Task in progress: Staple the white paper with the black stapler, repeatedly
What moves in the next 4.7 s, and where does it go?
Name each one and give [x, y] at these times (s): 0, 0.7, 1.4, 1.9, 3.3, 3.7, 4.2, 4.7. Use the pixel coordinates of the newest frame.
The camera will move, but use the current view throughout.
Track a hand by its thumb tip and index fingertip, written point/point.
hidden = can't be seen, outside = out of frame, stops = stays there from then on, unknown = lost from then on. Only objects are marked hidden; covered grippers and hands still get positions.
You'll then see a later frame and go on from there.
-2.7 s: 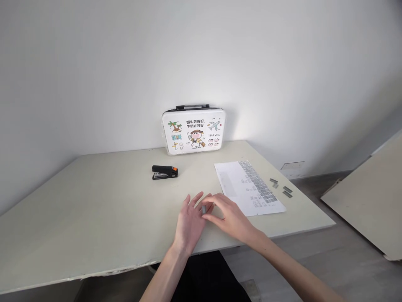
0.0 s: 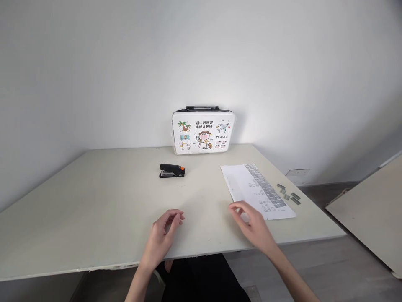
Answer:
white printed paper: [256, 191] [200, 225] [168, 229] [168, 230] [168, 223] stops
bunch of staple strips: [288, 194] [288, 194] [289, 194] [243, 177] [183, 171] stops
left hand: [180, 215]/[183, 217] [181, 217]/[182, 206] [157, 219]/[158, 204] [158, 220]/[159, 207] [154, 215]/[155, 204] [143, 210]/[145, 203] [146, 211]/[149, 209] [146, 210]/[148, 209]
right hand: [233, 211]/[229, 210] [204, 251]/[198, 228] [279, 204]/[297, 192] [237, 176]/[236, 173] [190, 162]/[187, 165] [220, 179]/[217, 181] [220, 184]/[218, 187] [220, 184]/[218, 187]

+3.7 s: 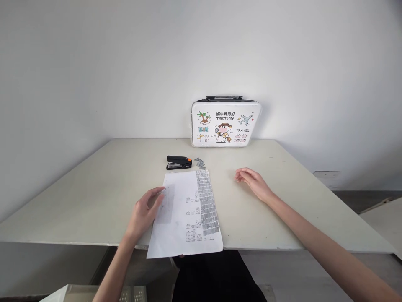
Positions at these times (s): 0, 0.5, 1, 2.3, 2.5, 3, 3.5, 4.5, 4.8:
black stapler: [179, 162] [179, 162] [179, 162] [179, 162] [179, 162] [181, 160] [181, 158] [247, 191] [245, 191]
left hand: [164, 195]/[164, 189] [167, 197]/[168, 195] [167, 196]/[168, 195] [166, 196]/[168, 195] [166, 196]/[168, 195] [179, 163]/[179, 156] [180, 157]/[180, 155] [246, 191]/[246, 185] [239, 197]/[237, 183]
right hand: [241, 171]/[237, 174] [241, 177]/[238, 180] [241, 177]/[238, 180] [241, 177]/[238, 180] [241, 177]/[238, 180] [240, 177]/[237, 180] [241, 176]/[237, 180] [252, 165]/[248, 171] [249, 168]/[244, 173]

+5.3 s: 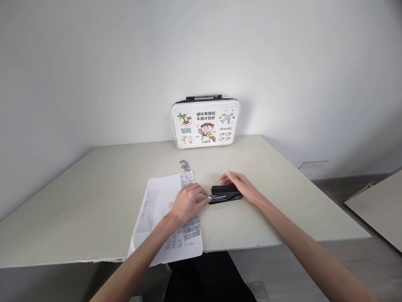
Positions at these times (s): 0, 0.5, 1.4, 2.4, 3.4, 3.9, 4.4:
silver staple strip: hidden hidden [200, 178] [204, 197] [207, 198] hidden hidden
left hand: [210, 199]/[207, 198] [185, 171]/[188, 170] [201, 179]/[203, 183] [206, 198]/[207, 197] [208, 201]/[209, 197] [212, 202]/[210, 199] [217, 197]/[211, 190]

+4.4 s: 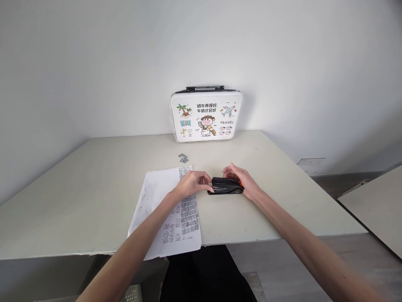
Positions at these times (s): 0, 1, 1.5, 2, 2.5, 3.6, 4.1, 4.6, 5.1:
black stapler: [225, 185] [223, 188] [231, 201] [235, 202] [230, 203] [227, 203] stops
white printed paper: [166, 210] [162, 214] [171, 213] [186, 211] [192, 211] [199, 208] stops
left hand: [216, 192]/[210, 185] [181, 260]/[177, 223] [183, 244]/[197, 224] [195, 247]/[212, 230] [201, 245]/[219, 230] [211, 242]/[226, 227] stops
right hand: [230, 163]/[224, 174] [222, 174]/[222, 181] [229, 183]/[231, 192] [230, 186]/[232, 194] [220, 180]/[219, 189] [212, 185]/[214, 196] [212, 187]/[215, 196] [212, 188]/[212, 195] [213, 188]/[212, 194]

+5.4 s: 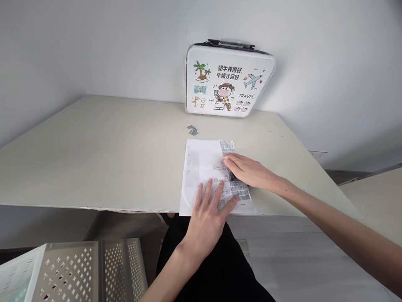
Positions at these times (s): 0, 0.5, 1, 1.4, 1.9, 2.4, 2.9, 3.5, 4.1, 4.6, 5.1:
black stapler: [239, 177] [238, 177] [244, 177] [248, 177] [247, 176] [273, 174] [307, 178] [274, 159] [219, 167] stops
white printed paper: [214, 176] [214, 177] [214, 177] [213, 177] [209, 177] [210, 176] [240, 177] [284, 159] [282, 164] stops
left hand: [220, 208]/[237, 196] [219, 208]/[237, 196] [222, 207]/[238, 197] [223, 207]/[238, 196] [216, 208]/[233, 197] [215, 212]/[218, 185] [227, 205]/[226, 180] [277, 197]/[276, 179] [192, 170]/[195, 175] [192, 173]/[195, 176] [179, 167]/[179, 164]
right hand: [227, 159]/[221, 166] [227, 159]/[221, 166] [227, 162]/[219, 155] [223, 165]/[217, 155] [238, 177]/[231, 171] [272, 176]/[273, 170] [305, 182]/[307, 174] [272, 161]/[271, 155] [216, 169]/[214, 162] [242, 160]/[232, 160] [241, 160]/[231, 161]

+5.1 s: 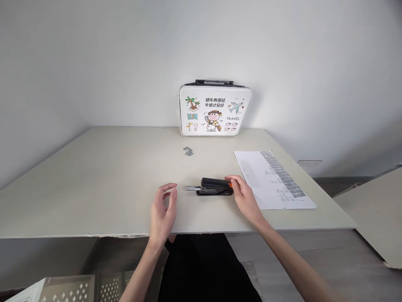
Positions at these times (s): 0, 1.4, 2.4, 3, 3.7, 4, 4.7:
black stapler: [215, 186] [219, 192] [176, 158] stops
silver staple strip: hidden hidden [170, 199] [181, 189] [296, 174] stops
left hand: [176, 189]/[177, 186] [179, 191]/[181, 182] [169, 189]/[179, 183] [174, 184]/[186, 176] [185, 186]/[187, 187] [185, 188]/[186, 188] [186, 191]/[189, 193]
right hand: [232, 179]/[225, 180] [235, 199]/[227, 193] [178, 161]/[179, 156] [184, 194]/[182, 191] [297, 175]/[295, 173] [294, 175]/[293, 172] [224, 199]/[221, 204]

